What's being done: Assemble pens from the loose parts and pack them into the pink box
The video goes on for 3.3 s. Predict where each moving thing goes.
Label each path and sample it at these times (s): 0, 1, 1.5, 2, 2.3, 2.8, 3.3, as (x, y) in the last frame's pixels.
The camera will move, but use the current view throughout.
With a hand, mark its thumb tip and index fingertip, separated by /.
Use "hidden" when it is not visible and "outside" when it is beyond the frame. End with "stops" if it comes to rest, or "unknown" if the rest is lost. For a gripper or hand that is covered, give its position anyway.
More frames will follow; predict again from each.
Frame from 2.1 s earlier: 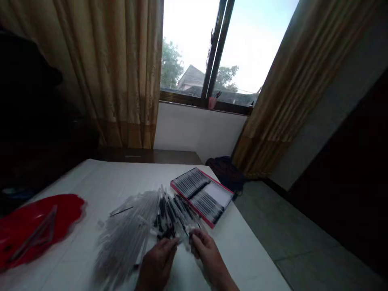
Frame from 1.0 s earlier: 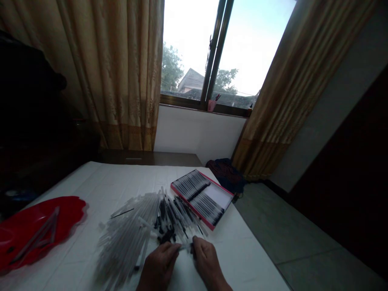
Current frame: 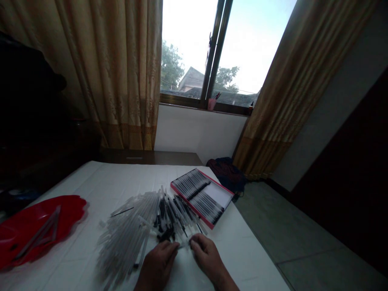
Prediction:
clear pen with black refill: (182, 245) (186, 240) (186, 240) (185, 240) (182, 245) (192, 237) (189, 240)
left hand: (174, 252)/(181, 248) (174, 247)/(176, 240) (170, 243)/(171, 242) (170, 243)/(172, 243) (172, 246)/(175, 243) (116, 233)/(121, 230) (98, 243)/(101, 240)
right hand: (192, 242)/(191, 250) (201, 232)/(202, 245) (202, 231)/(207, 245) (201, 234)/(201, 246) (190, 246)/(188, 243) (196, 238)/(191, 239) (193, 245)/(189, 242)

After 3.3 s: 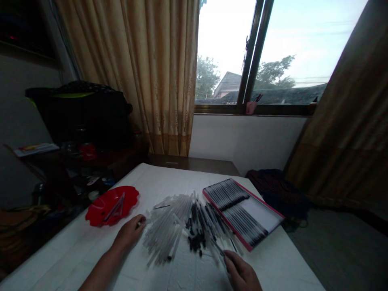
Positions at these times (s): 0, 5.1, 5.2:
left hand: (145, 225)/(147, 223) (180, 244)/(184, 244) (181, 245)/(185, 244)
right hand: (225, 257)/(221, 254) (214, 222)/(215, 222) (214, 222)/(216, 222)

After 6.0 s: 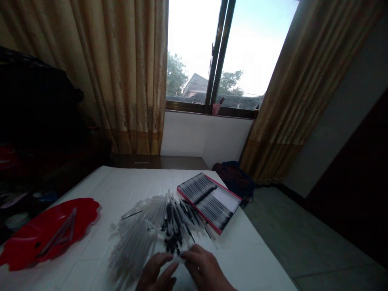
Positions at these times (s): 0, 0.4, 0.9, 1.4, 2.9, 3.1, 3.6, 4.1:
thin black ink refill: (191, 235) (191, 235) (199, 237) (197, 253) hidden hidden hidden hidden
left hand: (171, 276)/(175, 263) (167, 267)/(168, 257) (165, 268)/(169, 253) (165, 268)/(169, 254) (166, 269)/(169, 255) (167, 272)/(171, 258) (168, 272)/(173, 260) (168, 272)/(175, 260)
right hand: (187, 261)/(178, 258) (199, 238)/(196, 241) (207, 247)/(203, 249) (215, 255)/(210, 258) (195, 236)/(190, 234) (198, 244)/(193, 244) (191, 258)/(187, 254) (192, 258)/(186, 257)

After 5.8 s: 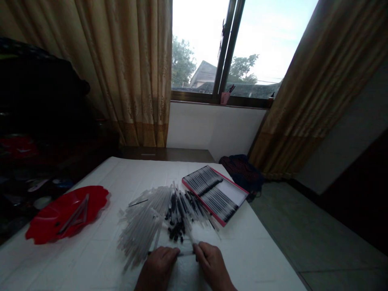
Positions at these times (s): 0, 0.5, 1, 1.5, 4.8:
clear pen barrel: (186, 253) (185, 252) (186, 252) (186, 250) (185, 262)
left hand: (173, 260)/(180, 252) (174, 260)/(179, 252) (175, 259)/(179, 253) (174, 256)/(176, 255) (168, 262)/(170, 263)
right hand: (194, 244)/(198, 262) (194, 246)/(197, 259) (196, 247)/(196, 256) (199, 243)/(200, 257) (202, 265)/(195, 262)

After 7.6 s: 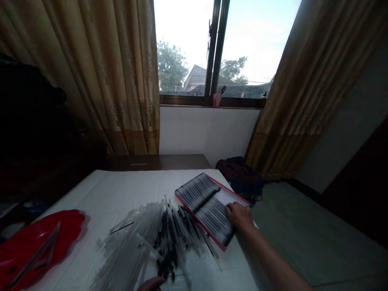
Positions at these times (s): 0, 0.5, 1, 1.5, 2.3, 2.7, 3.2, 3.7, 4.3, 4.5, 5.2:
clear pen barrel: hidden hidden (175, 238) (191, 254) (188, 280) (196, 278) (194, 285) hidden hidden hidden hidden
clear pen barrel: (149, 246) (149, 246) (149, 246) (149, 246) (149, 246) (156, 250) (158, 244) (143, 254) (147, 257) (148, 258) (183, 269)
thin black ink refill: hidden hidden hidden hidden hidden hidden hidden (186, 260) (176, 257) (176, 259) hidden
right hand: (228, 207)/(228, 210) (202, 225)/(199, 223) (178, 241)/(180, 242) (198, 264)/(197, 268) (203, 280)/(198, 272) (207, 262)/(201, 265) (206, 266)/(199, 259) (203, 267)/(196, 252) (200, 264)/(190, 251) (200, 266)/(189, 253) (193, 279)/(187, 270)

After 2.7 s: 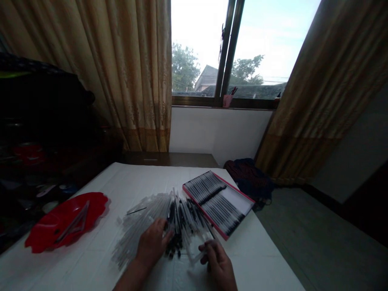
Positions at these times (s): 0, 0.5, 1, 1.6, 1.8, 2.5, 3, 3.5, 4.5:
clear pen barrel: (165, 231) (166, 228) (154, 231) (158, 233) (159, 235) (187, 246) (202, 237) (204, 236) (185, 247)
thin black ink refill: hidden hidden (191, 241) (183, 236) (182, 238) hidden hidden hidden hidden
thin black ink refill: hidden hidden hidden outside outside outside outside (161, 222) hidden
left hand: (169, 230)/(168, 229) (166, 226)/(166, 229) (155, 233)/(157, 235) (157, 237)/(160, 238) (158, 237)/(160, 238) (183, 248)/(187, 236) (169, 280)/(173, 286) (155, 241)/(159, 241) (178, 245)/(178, 239)
right hand: (209, 244)/(204, 248) (208, 246)/(202, 243) (205, 247)/(200, 235) (203, 244)/(194, 233) (202, 246)/(193, 235) (196, 254)/(191, 247) (209, 245)/(205, 238) (209, 244)/(205, 239) (194, 258)/(187, 250)

